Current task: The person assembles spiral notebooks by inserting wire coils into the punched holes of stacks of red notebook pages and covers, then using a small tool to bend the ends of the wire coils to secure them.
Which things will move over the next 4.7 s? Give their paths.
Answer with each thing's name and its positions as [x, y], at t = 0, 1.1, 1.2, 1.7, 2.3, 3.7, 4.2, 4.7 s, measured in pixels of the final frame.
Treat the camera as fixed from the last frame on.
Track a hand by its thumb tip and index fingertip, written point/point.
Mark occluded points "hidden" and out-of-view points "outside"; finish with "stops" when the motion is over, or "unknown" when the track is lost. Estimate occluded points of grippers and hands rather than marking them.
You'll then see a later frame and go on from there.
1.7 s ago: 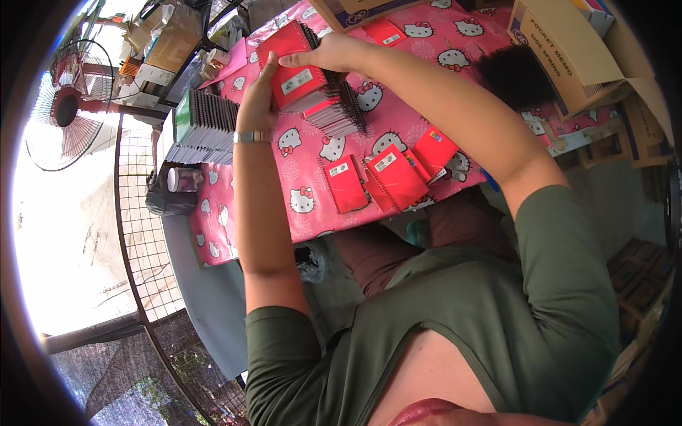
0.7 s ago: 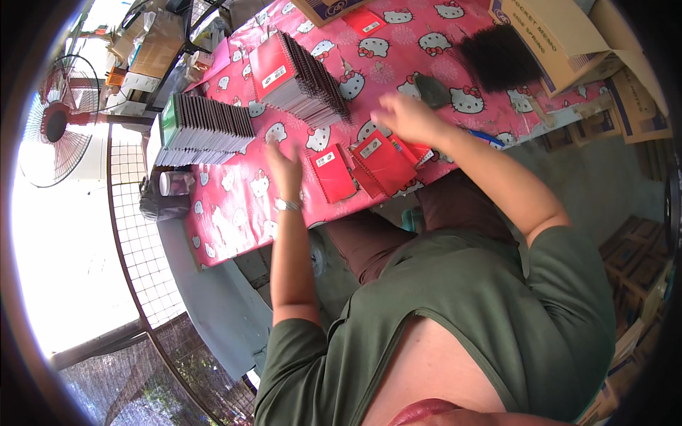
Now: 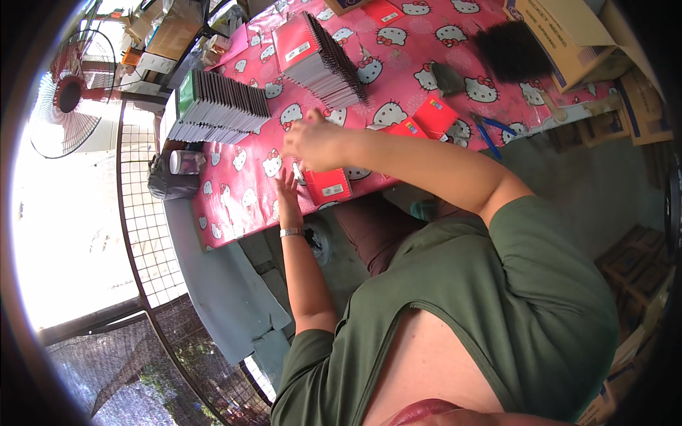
gray stone: [448, 78] [448, 78] [448, 78] [448, 78] [448, 78] [415, 120] [416, 129] [399, 132]
red pocket notebook: [406, 131] [395, 146] [394, 145] [397, 146] [400, 145] [401, 152] [402, 150] [394, 153]
left hand: [284, 178]/[285, 167] [391, 174]/[393, 158] [391, 171]/[394, 158] [391, 169]/[395, 153] [380, 149]/[383, 136] [392, 155]/[385, 143] [388, 155]/[380, 141] [373, 154]/[370, 144]
right hand: [306, 157]/[292, 151] [465, 63]/[468, 61] [470, 58]/[474, 56] [480, 49]/[475, 42] [431, 130]/[420, 121] [428, 132]/[408, 122] [424, 149]/[400, 140] [409, 148]/[390, 139]

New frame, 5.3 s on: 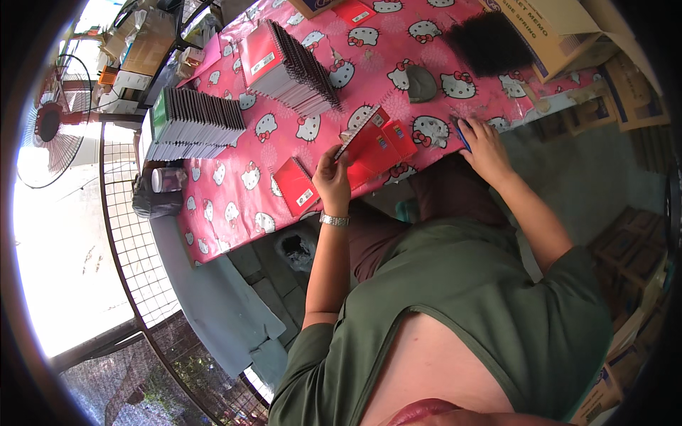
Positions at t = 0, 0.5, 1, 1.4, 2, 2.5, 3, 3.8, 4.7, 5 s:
gray stone: [421, 84] [421, 84] [421, 84] [421, 84] [421, 84] [421, 84] [421, 84] [394, 129] [386, 106] [405, 83]
blue-handled pliers: [461, 134] [360, 168] [451, 128] [478, 116] stops
red pocket notebook: [363, 136] [361, 129] [291, 176] [296, 183] stops
red pocket notebook: [375, 158] [375, 158] [375, 158] [375, 152] [383, 147] [386, 143] [386, 143] [384, 153] [370, 156] [363, 141]
left hand: [344, 155]/[340, 146] [341, 157]/[339, 148] [285, 197]/[281, 195] [368, 179]/[363, 164] [370, 149]/[366, 139] [378, 149]/[374, 136] [382, 151]/[376, 138] [375, 160]/[366, 148] [352, 160]/[345, 149] [342, 156]/[340, 149]
right hand: [460, 147]/[460, 118] [369, 178]/[355, 155] [438, 143]/[435, 117] [457, 53]/[460, 50] [399, 131]/[389, 125] [398, 142]/[393, 129] [402, 146]/[391, 134] [401, 143]/[383, 139] [386, 127]/[379, 111] [430, 101]/[438, 79]

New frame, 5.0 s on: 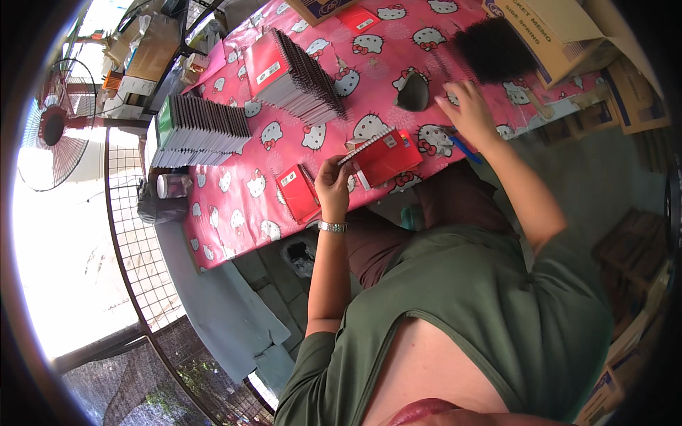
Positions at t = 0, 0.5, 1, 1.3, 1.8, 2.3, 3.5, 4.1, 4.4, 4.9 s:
gray stone: [413, 93] [413, 93] [413, 93] [413, 93] [413, 93] [413, 93] [413, 93] [395, 141] [405, 135] [387, 141]
blue-handled pliers: [462, 145] [380, 179] [444, 140] [466, 131] stops
red pocket notebook: [370, 149] [378, 142] [320, 181] [304, 197] [300, 191] stops
left hand: [349, 163]/[347, 156] [357, 166]/[354, 158] [298, 185]/[299, 173] [298, 165]/[300, 156] [389, 175]/[392, 161] [379, 149]/[377, 138] [392, 156]/[388, 142] [380, 162]/[371, 149] [385, 163]/[375, 150] [364, 159]/[356, 148]
right hand: [437, 109]/[445, 87] [390, 189]/[382, 162] [446, 154]/[442, 130] [448, 86]/[451, 71] [445, 87]/[434, 75] [397, 155]/[392, 134] [405, 149]/[402, 138] [408, 141]/[382, 137] [412, 150]/[393, 143] [397, 145]/[377, 140]

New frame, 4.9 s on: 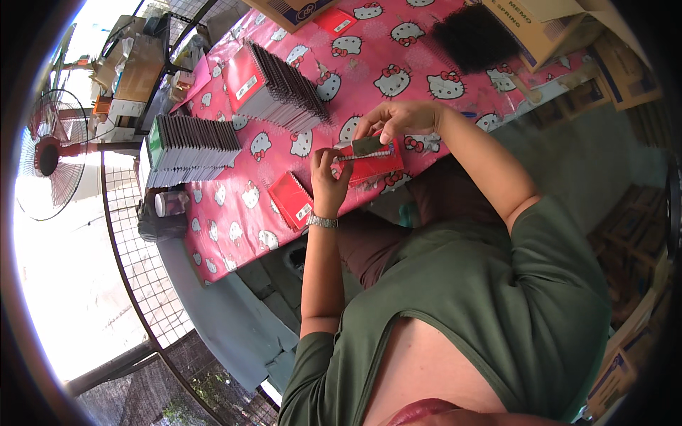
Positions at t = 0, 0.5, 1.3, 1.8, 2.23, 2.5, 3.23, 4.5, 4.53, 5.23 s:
gray stone: [368, 144] [401, 95] [401, 95] [401, 95] [401, 95] [401, 95] [401, 95] [401, 95] [401, 95] [398, 103]
blue-handled pliers: [469, 114] [469, 114] [356, 182] [407, 151] [443, 140] [444, 115] stops
red pocket notebook: [364, 160] [356, 146] [360, 135] [348, 145] [331, 164] [283, 201] [292, 199] stops
red pocket notebook: hidden hidden hidden [373, 175] [373, 175] [373, 175] [367, 149] stops
left hand: [351, 163]/[341, 153] [338, 162]/[337, 155] [344, 165]/[339, 155] [336, 168]/[337, 164] [311, 191]/[311, 187] [274, 215]/[273, 216] [375, 172]/[378, 160] [371, 152]/[366, 143] [372, 151]/[367, 142] [377, 155]/[371, 143]
right hand: [380, 146]/[360, 143] [433, 126]/[434, 95] [368, 182]/[356, 163] [402, 154]/[402, 138] [441, 135]/[441, 118] [418, 100]/[421, 87] [435, 51]/[432, 41] [393, 146]/[385, 139] [392, 146]/[384, 138] [397, 117]/[385, 98]

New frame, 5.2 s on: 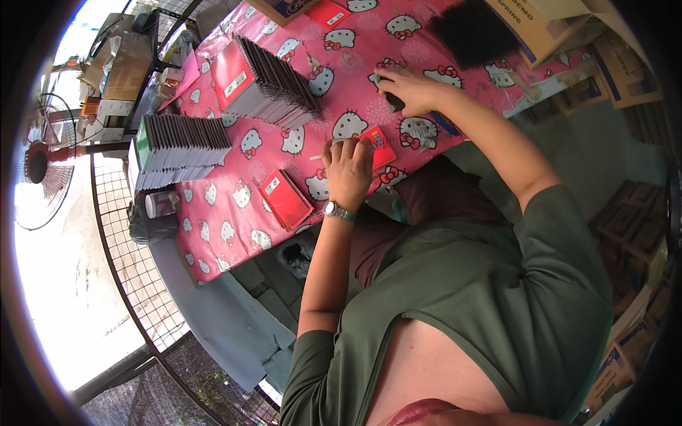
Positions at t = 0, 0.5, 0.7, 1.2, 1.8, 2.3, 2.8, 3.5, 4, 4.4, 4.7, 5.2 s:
gray stone: [393, 99] [372, 132] [372, 135] [361, 139] [371, 97] [365, 94] [386, 83] stops
blue-handled pliers: [445, 124] [445, 124] [445, 124] [445, 124] [445, 124] [425, 139] [399, 160] [362, 206] [439, 120] stops
red pocket notebook: [369, 150] [362, 158] [362, 159] [355, 160] [355, 155] [357, 155] [357, 142] [345, 146] [294, 199] [282, 198] stops
left hand: [372, 152]/[366, 141] [366, 160]/[353, 149] [361, 161]/[348, 149] [341, 160]/[333, 150] [343, 156]/[333, 148] [344, 157]/[336, 150] [339, 160]/[336, 155] [333, 172]/[330, 166] [279, 169]/[275, 161] [374, 174]/[375, 162] [357, 154]/[357, 142] [367, 155]/[361, 145]
right hand: [392, 113]/[380, 93] [387, 144]/[367, 138] [382, 151]/[363, 140] [372, 151]/[351, 143] [366, 116]/[357, 107] [373, 109]/[361, 91] [409, 169]/[406, 137] [371, 194]/[363, 182] [441, 68]/[443, 53] [446, 46]/[445, 41] [449, 45]/[446, 40] [393, 138]/[380, 132]

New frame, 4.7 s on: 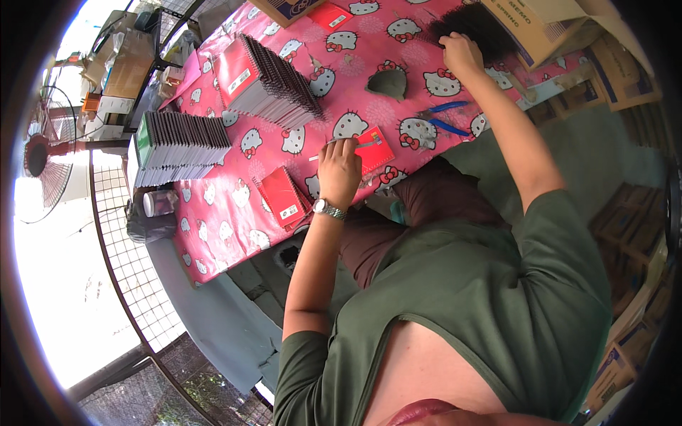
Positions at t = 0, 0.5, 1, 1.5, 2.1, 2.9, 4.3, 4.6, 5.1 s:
gray stone: [388, 83] [388, 83] [388, 83] [388, 83] [380, 105] [367, 144] [395, 100] stops
blue-handled pliers: [443, 116] [443, 116] [443, 116] [443, 116] [443, 116] [443, 116] [436, 124] [369, 177] [350, 192]
red pocket notebook: [365, 151] [371, 150] [369, 149] [366, 149] [366, 153] [359, 162] [355, 153] stops
left hand: [358, 154]/[358, 142] [368, 155]/[362, 145] [368, 154]/[362, 143] [374, 157]/[370, 145] [371, 160]/[365, 147] [349, 163]/[339, 152] [345, 157]/[338, 151] [343, 157]/[335, 154] [347, 163]/[340, 156]
right hand: [449, 49]/[446, 43] [393, 138]/[381, 132] [388, 147]/[380, 144] [383, 146]/[371, 132] [394, 125]/[373, 110] [381, 151]/[362, 142] [446, 130]/[443, 106] [392, 178]/[385, 145] [380, 195]/[367, 165]

